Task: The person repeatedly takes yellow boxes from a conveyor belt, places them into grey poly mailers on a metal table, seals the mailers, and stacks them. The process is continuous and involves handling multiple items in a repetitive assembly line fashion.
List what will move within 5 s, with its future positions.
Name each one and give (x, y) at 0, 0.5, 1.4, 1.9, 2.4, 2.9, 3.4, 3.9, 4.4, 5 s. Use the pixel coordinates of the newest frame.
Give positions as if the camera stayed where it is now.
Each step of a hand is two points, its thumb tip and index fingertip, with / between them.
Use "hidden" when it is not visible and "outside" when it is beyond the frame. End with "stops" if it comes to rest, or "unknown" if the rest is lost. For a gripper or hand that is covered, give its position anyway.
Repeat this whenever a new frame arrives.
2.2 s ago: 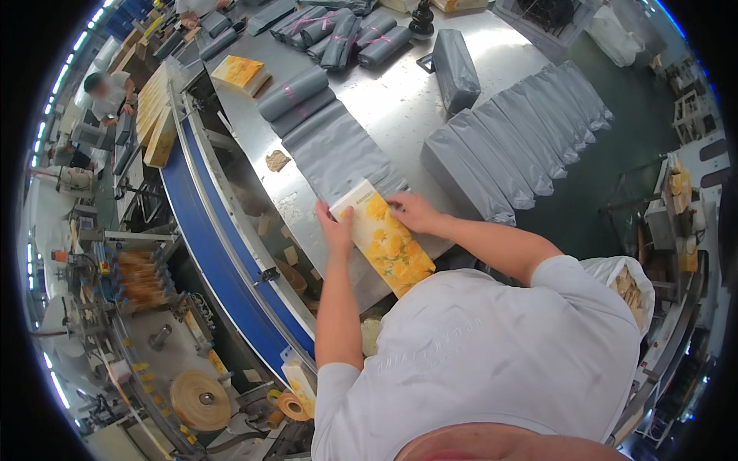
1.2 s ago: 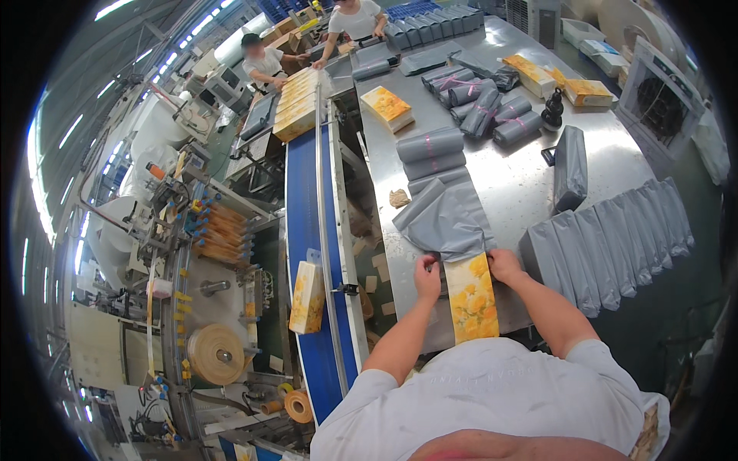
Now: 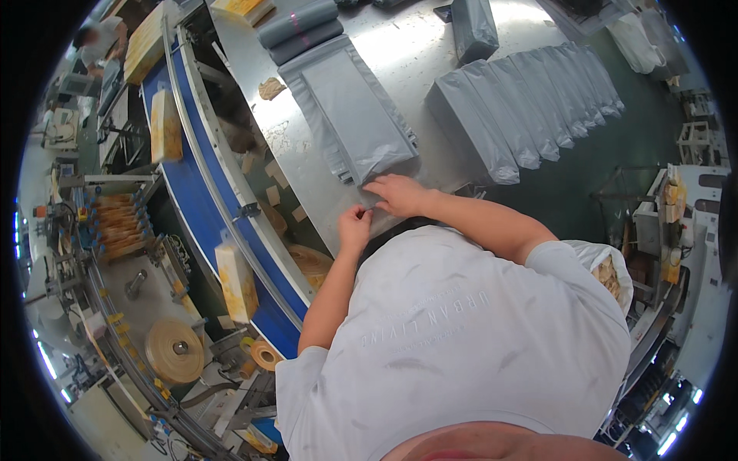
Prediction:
grey poly mailer: (359, 121) (356, 120) (364, 122) (361, 114) (345, 109) (359, 97) (458, 141) (429, 149) (468, 134) (608, 91)
bunch of sealed grey packages: (504, 115) (504, 115) (504, 115) (504, 115) (504, 115) (504, 115) (504, 115) (503, 117) (508, 118) (623, 71)
left hand: (372, 211)/(370, 213) (367, 203)/(367, 199) (372, 208)/(370, 206) (364, 198)/(375, 190) (337, 160)/(332, 170) (362, 159)/(353, 147) (434, 166)/(414, 138) (414, 156)/(400, 146) (391, 151)/(393, 152) (512, 104)/(500, 94)
right hand: (377, 203)/(369, 189) (373, 202)/(372, 199) (431, 195)/(432, 193) (432, 171)/(416, 162) (392, 128)/(397, 137) (391, 126)/(392, 114) (552, 140)/(553, 138) (566, 134)/(562, 133) (556, 109)/(541, 102) (647, 77)/(631, 63)

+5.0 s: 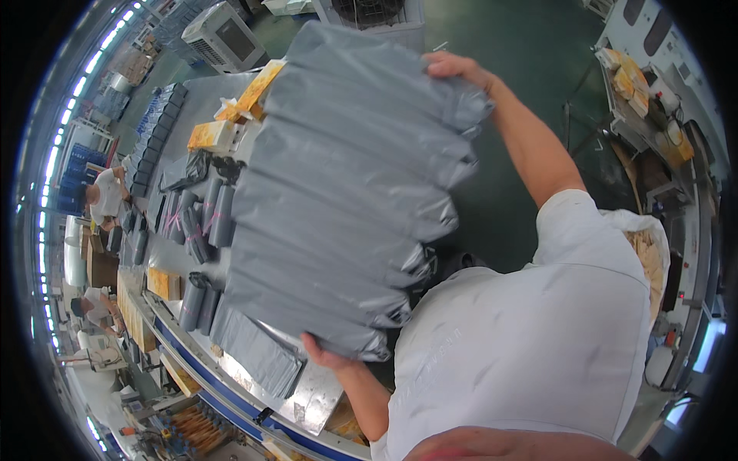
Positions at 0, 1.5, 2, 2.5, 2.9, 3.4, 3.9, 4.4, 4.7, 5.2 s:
grey poly mailer: (302, 317) (376, 176) (367, 201) stops
bunch of sealed grey packages: (352, 173) (415, 99) (394, 134) stops
yellow floral box: hidden hidden hidden hidden hidden outside outside outside outside (300, 393)
left hand: (301, 335)/(303, 311) (379, 224)/(355, 216) (400, 353)/(392, 352) (439, 404)/(442, 404) (432, 416)/(436, 416) (343, 437)/(343, 436) outside outside outside (287, 373)/(274, 368)
right hand: (433, 68)/(405, 73) (480, 112)/(479, 118) (460, 257)/(461, 254) (341, 367)/(333, 366) (329, 372)/(317, 374) (309, 380)/(292, 376) (310, 380)/(285, 373) (318, 360)/(299, 343) (300, 378)/(282, 362) (305, 361)/(294, 355)

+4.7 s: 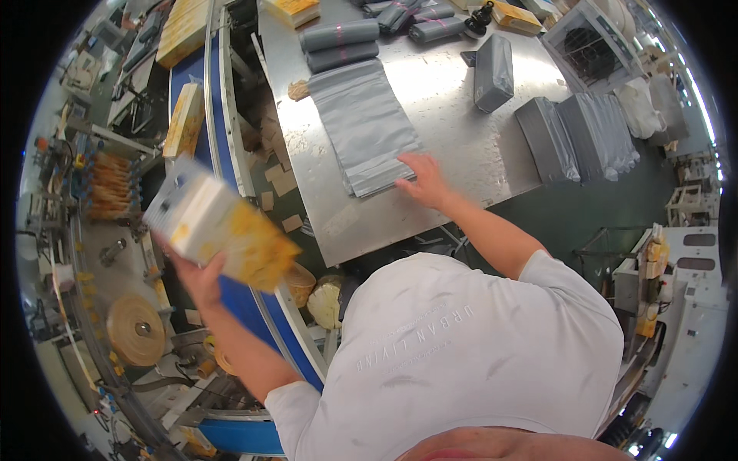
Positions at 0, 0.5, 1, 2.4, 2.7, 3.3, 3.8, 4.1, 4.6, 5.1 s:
yellow floral box: (224, 228) (416, 196) (426, 199) hidden hidden hidden hidden hidden hidden hidden
grey poly mailer: (366, 129) (364, 114) (368, 109) (379, 141) (383, 150) (375, 131) (374, 131) (384, 124) (525, 143) (533, 144)
left hand: (221, 255)/(166, 227) (375, 173)/(361, 157) (395, 171)/(369, 149) (371, 226)/(370, 225) (376, 229)/(375, 223) (372, 212)/(376, 206) (358, 171)/(355, 175) (396, 180)/(377, 162) (413, 224)/(413, 215) (310, 258)/(307, 253)
right hand: (398, 187)/(399, 156) (414, 177)/(407, 163) (422, 178)/(401, 151) (384, 221)/(383, 217) (417, 246)/(419, 243) (430, 195)/(418, 197) (415, 156)/(417, 162) (411, 153)/(412, 147) (538, 176)/(544, 164) (451, 191)/(449, 174)

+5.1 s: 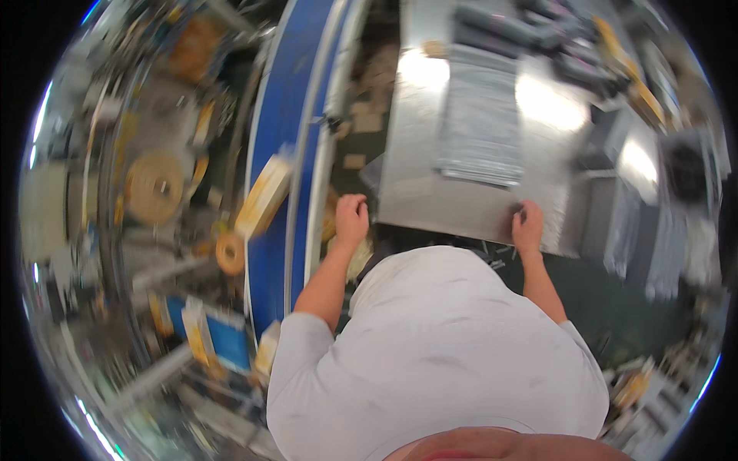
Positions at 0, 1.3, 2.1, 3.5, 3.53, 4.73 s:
yellow floral box: (269, 349) (356, 152) (575, 200) hidden hidden hidden
grey poly mailer: (481, 121) (481, 121) (488, 94) (482, 133) (480, 133) (480, 126)
left hand: (364, 205)/(363, 199) (266, 155)/(255, 132) (471, 163)/(473, 143) (434, 200)/(431, 199) (434, 201)/(431, 200) (447, 187)/(445, 186)
right hand: (518, 215)/(525, 200) (463, 203)/(471, 172) (505, 167)/(502, 140) (472, 214)/(471, 211) (467, 210)/(466, 208) (504, 199)/(502, 196)

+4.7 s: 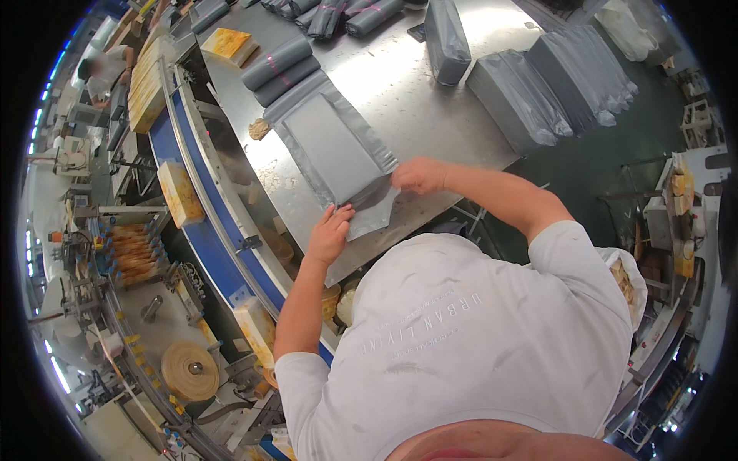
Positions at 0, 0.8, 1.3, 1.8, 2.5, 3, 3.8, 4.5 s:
grey poly mailer: (336, 152) (398, 130) (491, 117) stops
yellow floral box: hidden hidden (284, 370) (260, 332) (303, 227) (378, 195) (382, 189) hidden
grey poly mailer: hidden (331, 143) (331, 143) (331, 143) (331, 143) (320, 120) (311, 146) (370, 186)
left hand: (348, 223)/(347, 223) (404, 203)/(400, 181) (320, 263)/(316, 259) (281, 342)/(261, 342) (308, 230)/(290, 222) (339, 170)/(309, 158) (356, 203)/(339, 189) (378, 250)/(375, 248)
right hand: (402, 186)/(399, 186) (441, 149)/(439, 137) (472, 156)/(475, 136) (430, 195)/(419, 181) (370, 207)/(367, 175) (383, 164)/(365, 150) (379, 155)/(375, 148) (425, 219)/(428, 218)

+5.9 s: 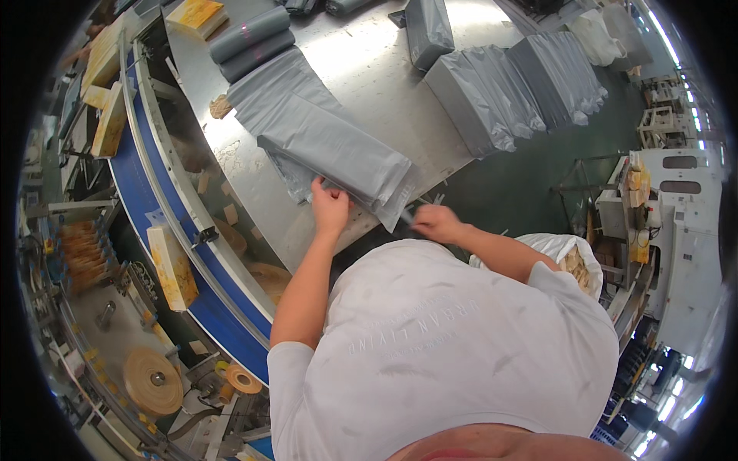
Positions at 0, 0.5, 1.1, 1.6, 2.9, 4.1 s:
grey poly mailer: (340, 156) (331, 154) (307, 132) (330, 125) (457, 110) (457, 110)
yellow floral box: hidden hidden hidden hidden (204, 306) (351, 190)
left hand: (347, 194)/(322, 179) (371, 221)/(375, 211) (316, 197)/(315, 204) (367, 187)/(348, 163) (231, 338)/(211, 341) (309, 164)/(271, 159)
right hand: (418, 229)/(422, 225) (428, 168)/(410, 169) (367, 146)/(371, 152) (381, 132)/(373, 121) (370, 216)/(359, 215) (367, 186)/(355, 160)

